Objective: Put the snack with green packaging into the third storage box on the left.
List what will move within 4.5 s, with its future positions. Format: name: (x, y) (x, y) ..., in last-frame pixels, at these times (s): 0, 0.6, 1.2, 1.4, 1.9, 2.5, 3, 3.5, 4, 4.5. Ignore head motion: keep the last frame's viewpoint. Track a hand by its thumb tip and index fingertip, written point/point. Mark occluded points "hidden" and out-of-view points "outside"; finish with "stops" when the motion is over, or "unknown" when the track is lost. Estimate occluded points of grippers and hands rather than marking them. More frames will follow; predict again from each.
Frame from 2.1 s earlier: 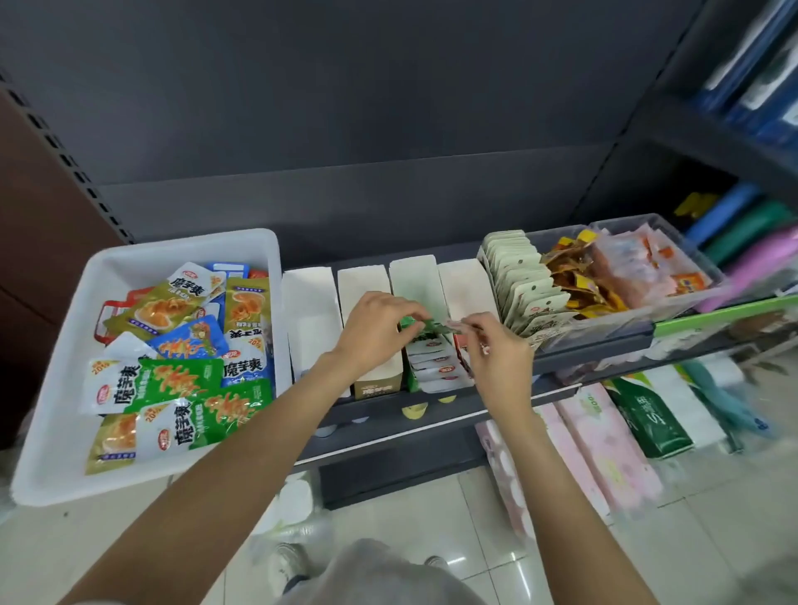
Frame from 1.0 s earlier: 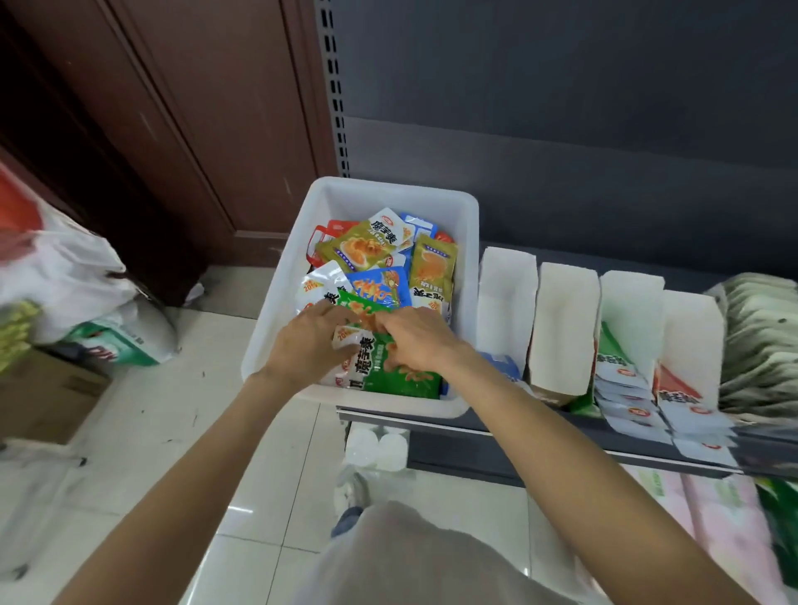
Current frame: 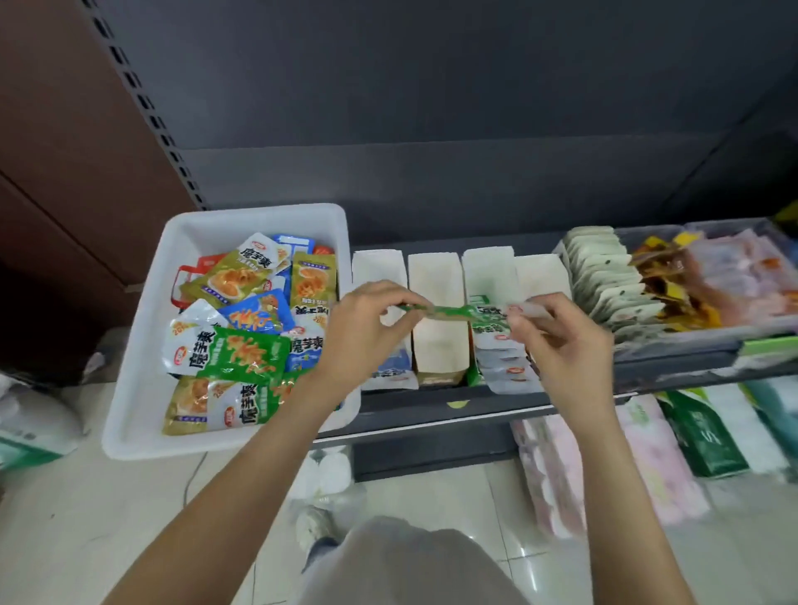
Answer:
green snack packet: (468, 312) (498, 317) (494, 325) (494, 325) (494, 325) (494, 325) (494, 325) hidden hidden hidden
green snack packet: (231, 354) (231, 354) (231, 354) (221, 350) (233, 309) (499, 311) (520, 301) (490, 309) (492, 318) (492, 318)
green snack packet: (249, 403) (249, 403) (249, 403) (249, 403) (249, 403) (249, 403) (249, 403) (249, 403) (282, 398) (263, 346)
left hand: (420, 311)/(430, 304) (491, 335)/(498, 317) (244, 344)/(232, 323) (218, 359)/(181, 322) (219, 319)/(216, 307) (488, 319)/(478, 306) (506, 307)/(504, 293) (466, 321)/(465, 305) (237, 396)/(216, 374) (215, 349)/(197, 324)
right hand: (508, 316)/(515, 314) (527, 341)/(516, 328) (317, 334)/(307, 321) (234, 362)/(237, 316) (252, 312)/(249, 308) (514, 300)/(520, 299) (563, 290)/(552, 296) (504, 329)/(491, 314) (292, 370)/(282, 353) (273, 337)/(282, 336)

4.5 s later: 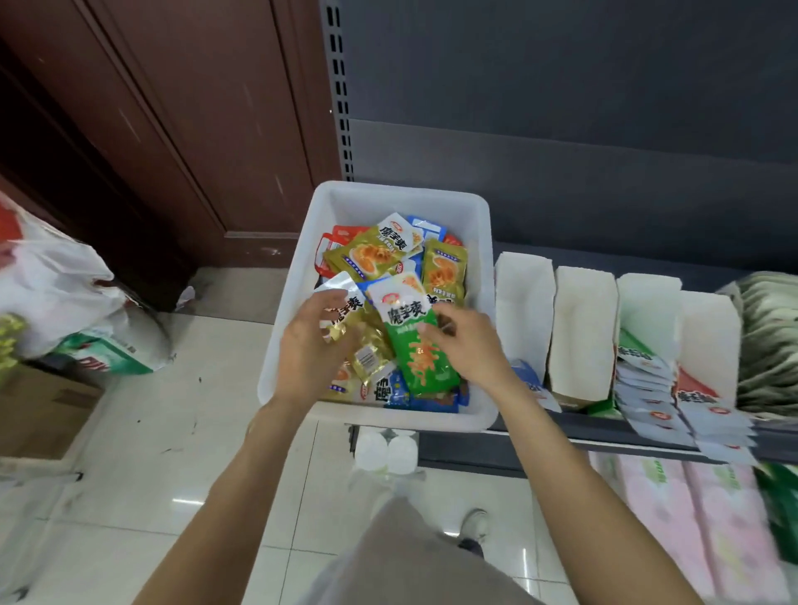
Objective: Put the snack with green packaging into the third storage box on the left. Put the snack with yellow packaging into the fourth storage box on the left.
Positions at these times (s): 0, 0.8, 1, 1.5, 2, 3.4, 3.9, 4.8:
green snack packet: (414, 334) (695, 353) (717, 343) (641, 337) (649, 346) stops
yellow snack packet: (355, 334) (365, 324) (365, 324) (365, 324) (365, 324) (569, 331) (601, 352) hidden
left hand: (361, 325)/(348, 297) (633, 343)/(645, 334) (669, 328)/(678, 322) (619, 339)/(638, 317) (414, 320)/(409, 302) (528, 336)/(543, 319) (572, 352)/(585, 334) (387, 322)/(387, 289)
right hand: (416, 325)/(422, 325) (757, 354)/(747, 356) (793, 350)/(778, 336) (669, 360)/(656, 343) (550, 330)/(528, 315) (602, 303)/(643, 254) (644, 354)/(644, 353) (456, 291)/(425, 279)

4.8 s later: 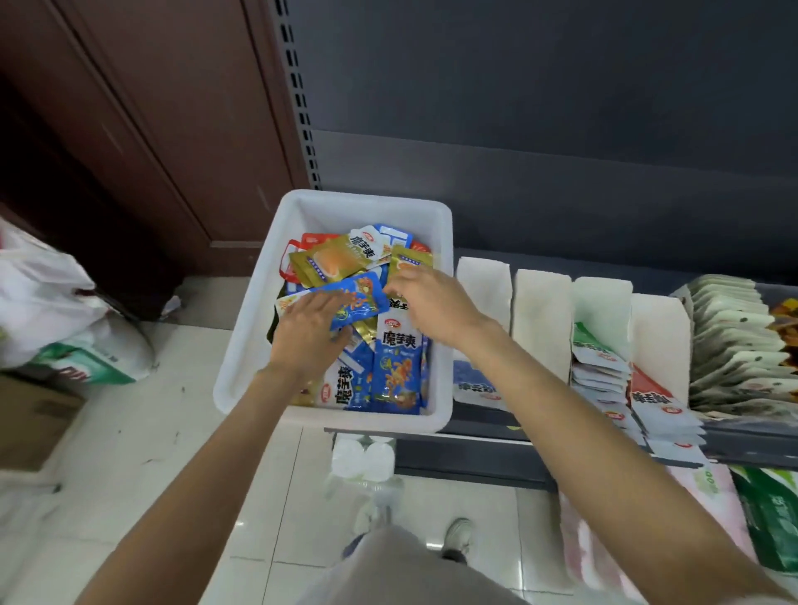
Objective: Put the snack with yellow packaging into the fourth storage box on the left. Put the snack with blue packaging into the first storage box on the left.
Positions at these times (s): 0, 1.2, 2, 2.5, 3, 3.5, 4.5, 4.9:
yellow snack packet: (409, 268) (424, 278) (552, 366) (536, 384) stops
blue snack packet: (399, 358) (399, 358) (399, 358) (399, 358) (400, 354) (384, 302) (473, 373) (476, 378)
blue snack packet: (339, 299) (324, 314) stops
left hand: (349, 326)/(349, 294) (405, 284)/(404, 260) (526, 369)/(532, 352) (513, 386)/(522, 375) (402, 351)/(373, 325) (368, 304)/(363, 297) (452, 374)/(458, 362) (434, 340)/(411, 334)
right hand: (414, 295)/(385, 284) (444, 272)/(443, 263) (588, 367)/(581, 363) (556, 397)/(543, 387) (423, 340)/(416, 321) (438, 298)/(456, 255) (488, 382)/(478, 370) (448, 344)/(437, 324)

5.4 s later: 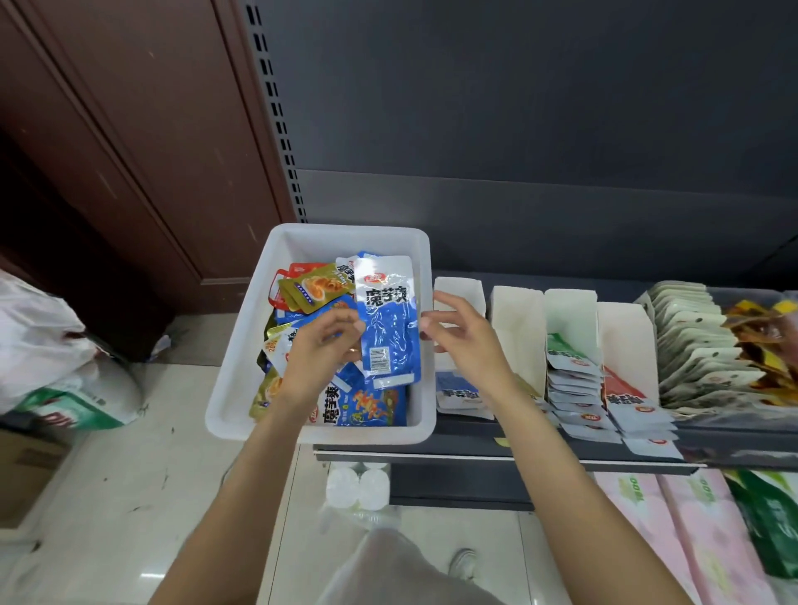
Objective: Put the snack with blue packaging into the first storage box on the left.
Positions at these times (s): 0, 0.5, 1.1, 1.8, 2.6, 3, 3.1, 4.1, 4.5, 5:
blue snack packet: (387, 321) (461, 308) (462, 360) (460, 371) (458, 382) (458, 382) (458, 382) hidden hidden hidden
blue snack packet: (289, 337) (289, 337) (289, 337) (316, 331) (326, 310) (443, 305) (472, 309) (456, 372) stops
left hand: (362, 321)/(363, 318) (450, 339)/(447, 322) (452, 358)/(448, 353) (304, 359)/(286, 329) (317, 303)/(324, 301) (421, 288)/(430, 277) (458, 295)/(469, 288) (361, 351)/(357, 335) (348, 347)/(354, 323) (366, 314)/(363, 302)
right hand: (420, 315)/(430, 292) (477, 305)/(476, 311) (473, 363)/(475, 358) (337, 344)/(321, 325) (334, 344)/(339, 320) (464, 301)/(477, 290) (490, 306)/(508, 290) (446, 353)/(420, 348) (358, 338)/(383, 307) (399, 330)/(404, 289)

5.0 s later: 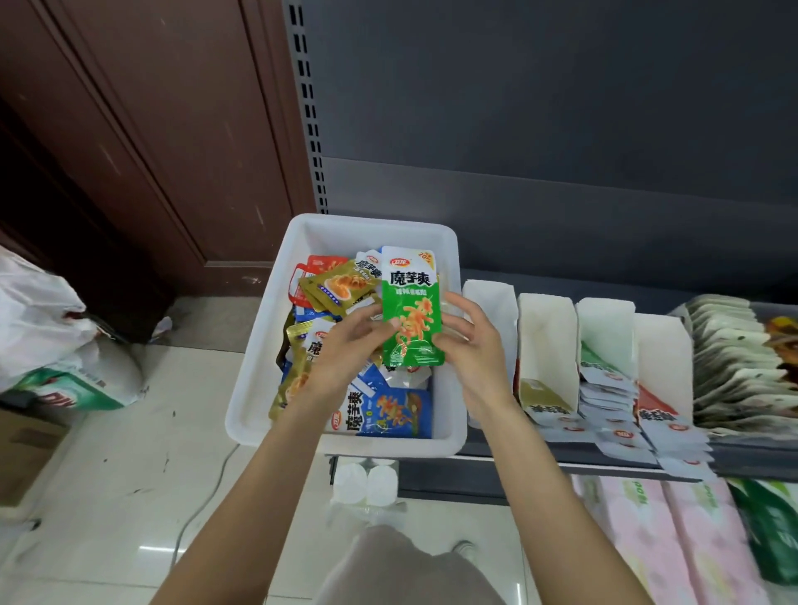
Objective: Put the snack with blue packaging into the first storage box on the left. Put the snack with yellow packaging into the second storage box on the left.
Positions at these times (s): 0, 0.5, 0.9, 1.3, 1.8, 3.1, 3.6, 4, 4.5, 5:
green snack packet: (410, 307) (557, 369) (734, 353) (607, 355) hidden (607, 358) stops
yellow snack packet: (370, 329) (370, 329) (370, 329) (370, 329) (370, 329) hidden (483, 321) (615, 347) (548, 396) (542, 389)
left hand: (399, 320)/(392, 305) (521, 376)/(546, 356) (624, 351)/(617, 319) (594, 379)/(599, 373) (545, 351)/(536, 345) (339, 343)/(333, 320) (450, 310)/(453, 289) (560, 345)/(550, 344) (546, 394)/(540, 381) (470, 361)/(476, 348)
right hand: (432, 338)/(440, 294) (581, 359)/(609, 322) (793, 366)/(791, 354) (638, 351)/(620, 339) (613, 350)/(587, 329) (392, 340)/(375, 317) (538, 310)/(526, 283) (676, 342)/(670, 331) (578, 401)/(560, 389) (555, 377)/(528, 360)

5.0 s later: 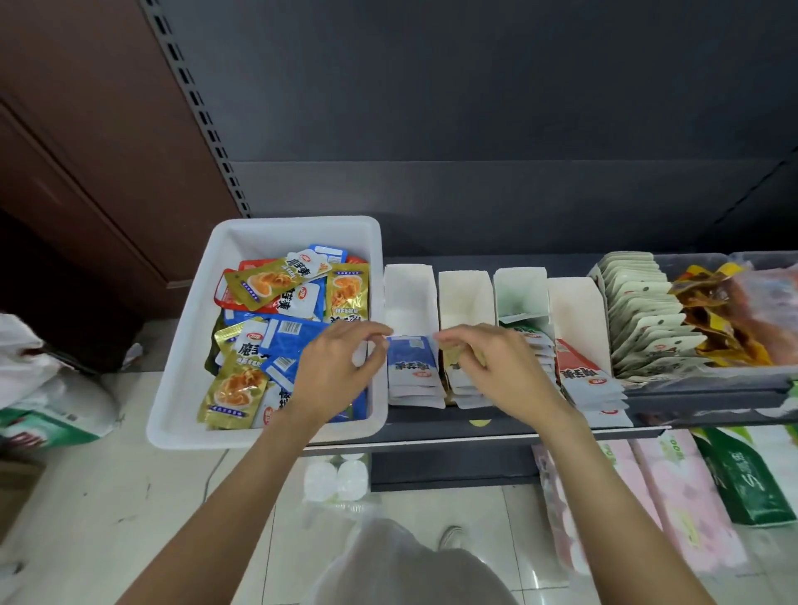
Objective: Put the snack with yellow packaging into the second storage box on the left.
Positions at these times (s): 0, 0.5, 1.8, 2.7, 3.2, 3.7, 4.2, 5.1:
yellow snack packet: (277, 277) (269, 281) (472, 328) (462, 342) (467, 352) (467, 352) hidden hidden
yellow snack packet: (238, 384) (238, 384) (238, 384) (238, 384) (238, 384) (234, 371) (272, 329) (465, 339)
left hand: (381, 341)/(387, 328) (248, 321)/(233, 296) (412, 336)/(421, 328) (443, 340)/(456, 321) (317, 344)/(314, 328) (261, 368)/(226, 318) (290, 335)/(295, 312) (456, 342)/(466, 331)
right hand: (460, 346)/(435, 333) (293, 298)/(264, 265) (504, 321)/(505, 319) (502, 368)/(479, 347) (376, 346)/(349, 336) (294, 367)/(279, 335) (310, 297)/(317, 259) (498, 360)/(475, 340)

